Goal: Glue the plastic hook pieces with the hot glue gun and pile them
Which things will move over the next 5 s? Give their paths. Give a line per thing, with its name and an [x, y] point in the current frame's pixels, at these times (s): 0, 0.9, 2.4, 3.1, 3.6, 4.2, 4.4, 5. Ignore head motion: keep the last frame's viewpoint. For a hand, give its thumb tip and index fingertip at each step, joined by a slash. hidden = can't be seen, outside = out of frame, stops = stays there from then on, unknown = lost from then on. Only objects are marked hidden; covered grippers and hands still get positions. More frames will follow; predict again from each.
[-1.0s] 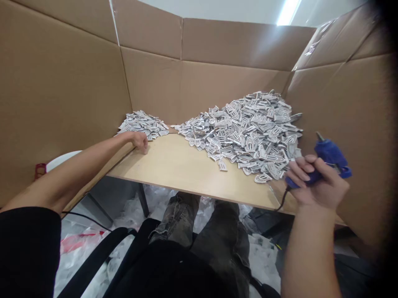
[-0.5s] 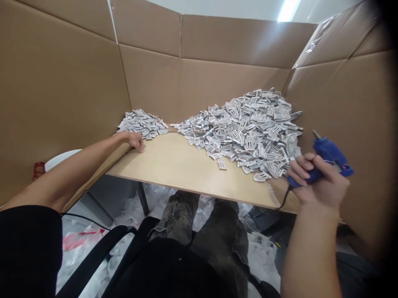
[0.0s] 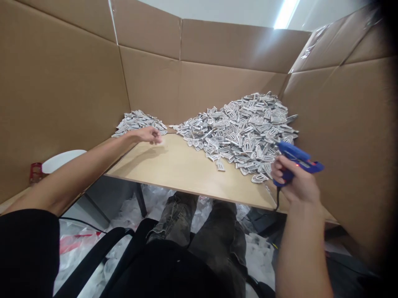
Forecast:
blue hot glue gun: [296, 157] [256, 159] [253, 158] [262, 159] [260, 158] [267, 156] [267, 156] [257, 156]
white plastic hook piece: [220, 166] [220, 166] [236, 161] [215, 145] [232, 155] [228, 153] [228, 154] [234, 154]
left hand: [163, 143]/[160, 143] [207, 157]/[208, 157] [240, 163]/[233, 165] [222, 140]/[217, 138] [240, 156]/[238, 155] [238, 150]/[231, 154] [239, 150]/[232, 153] [242, 155]/[237, 155]
right hand: [275, 158]/[278, 161] [244, 160]/[247, 163] [245, 160]/[248, 167] [254, 161]/[256, 167] [253, 159]/[254, 164] [253, 156]/[254, 159] [252, 154]/[253, 156] [247, 154]/[248, 160]

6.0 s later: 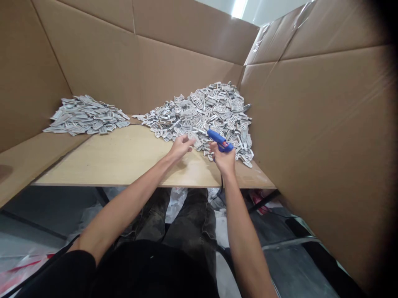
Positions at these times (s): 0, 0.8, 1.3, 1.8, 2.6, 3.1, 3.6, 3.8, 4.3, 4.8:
blue hot glue gun: [220, 142] [215, 146] [212, 147] [209, 147] [215, 144] [213, 146] [210, 147] [207, 148] [205, 149] [208, 147]
left hand: [198, 139]/[194, 140] [203, 149]/[195, 144] [202, 147]/[191, 143] [202, 146]/[191, 142] [196, 144]/[192, 146] stops
right hand: [211, 140]/[211, 148] [209, 146]/[211, 156] [203, 148]/[210, 158] [200, 148]/[206, 156] [207, 145]/[212, 153] [205, 147]/[209, 157] [201, 149]/[208, 158] [197, 150]/[207, 157] [196, 152]/[203, 156] [199, 150]/[208, 158]

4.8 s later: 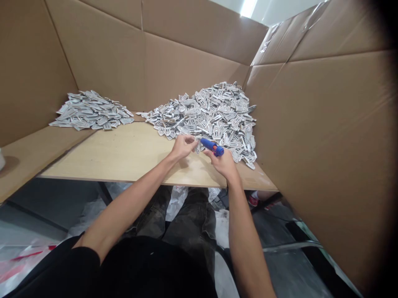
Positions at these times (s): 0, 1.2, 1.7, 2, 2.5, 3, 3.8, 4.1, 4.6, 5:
blue hot glue gun: [212, 147] [220, 144] [227, 144] [228, 145] [211, 149] [205, 152] stops
white plastic hook piece: [198, 146] [191, 140] [186, 143] [164, 136] [152, 146] [146, 145] hidden hidden hidden hidden
left hand: [201, 142]/[196, 148] [193, 143]/[191, 137] [189, 146]/[186, 137] [167, 139]/[160, 133] [152, 151]/[151, 143] [144, 149]/[144, 145] [102, 110]/[84, 92] [96, 118]/[81, 102] [133, 134]/[133, 134] [145, 143]/[143, 141]
right hand: [203, 150]/[211, 158] [206, 150]/[211, 153] [212, 146]/[216, 152] [213, 146]/[217, 153] [198, 152]/[205, 158] [195, 157]/[200, 161] stops

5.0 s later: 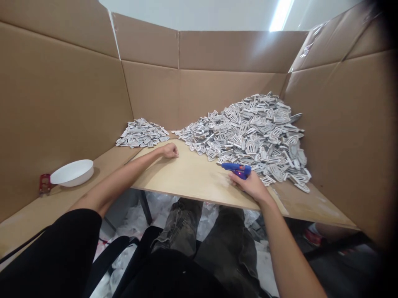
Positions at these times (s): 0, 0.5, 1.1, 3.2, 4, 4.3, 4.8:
blue hot glue gun: [237, 170] [253, 161] [259, 162] [259, 162] [265, 159] [256, 159] [254, 160]
left hand: [179, 158]/[177, 156] [224, 166]/[224, 161] [236, 167]/[236, 165] unknown
right hand: [228, 173]/[232, 175] [237, 163]/[241, 168] [245, 167]/[251, 170] [249, 167]/[252, 168] [247, 159]/[253, 164] [247, 162]/[247, 166] [241, 161]/[245, 165]

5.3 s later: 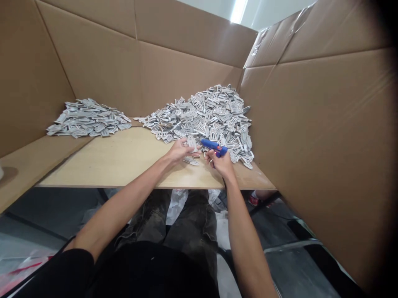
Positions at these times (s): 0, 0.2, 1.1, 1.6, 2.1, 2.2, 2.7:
blue hot glue gun: [213, 147] [212, 149] [210, 149] [204, 148] [210, 144] [216, 143] [211, 148]
right hand: [209, 147]/[208, 155] [207, 150]/[207, 156] [203, 150]/[204, 157] [197, 152]/[199, 156] [200, 144]/[204, 149] [208, 142]/[209, 149] [204, 148]/[206, 157]

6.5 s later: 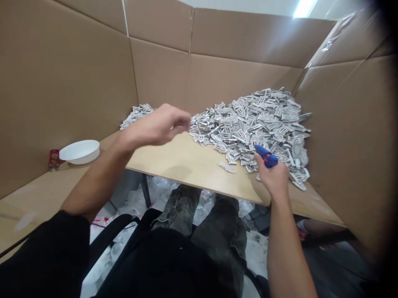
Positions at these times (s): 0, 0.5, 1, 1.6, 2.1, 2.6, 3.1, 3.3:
blue hot glue gun: [266, 156] [264, 158] [262, 157] [260, 156] [251, 153] [249, 154] [239, 161] [239, 161]
left hand: [187, 130]/[188, 134] [139, 162]/[146, 154] [140, 162]/[145, 155] [165, 149]/[165, 145] [226, 151]/[218, 145] [227, 152]/[219, 149] [212, 145]/[209, 144] [210, 145]/[208, 144]
right hand: [255, 155]/[262, 165] [252, 156]/[260, 166] [252, 156]/[259, 167] [248, 157]/[255, 164] [234, 157]/[241, 160] [234, 155]/[238, 155] [226, 165]/[230, 165] [226, 162]/[229, 168]

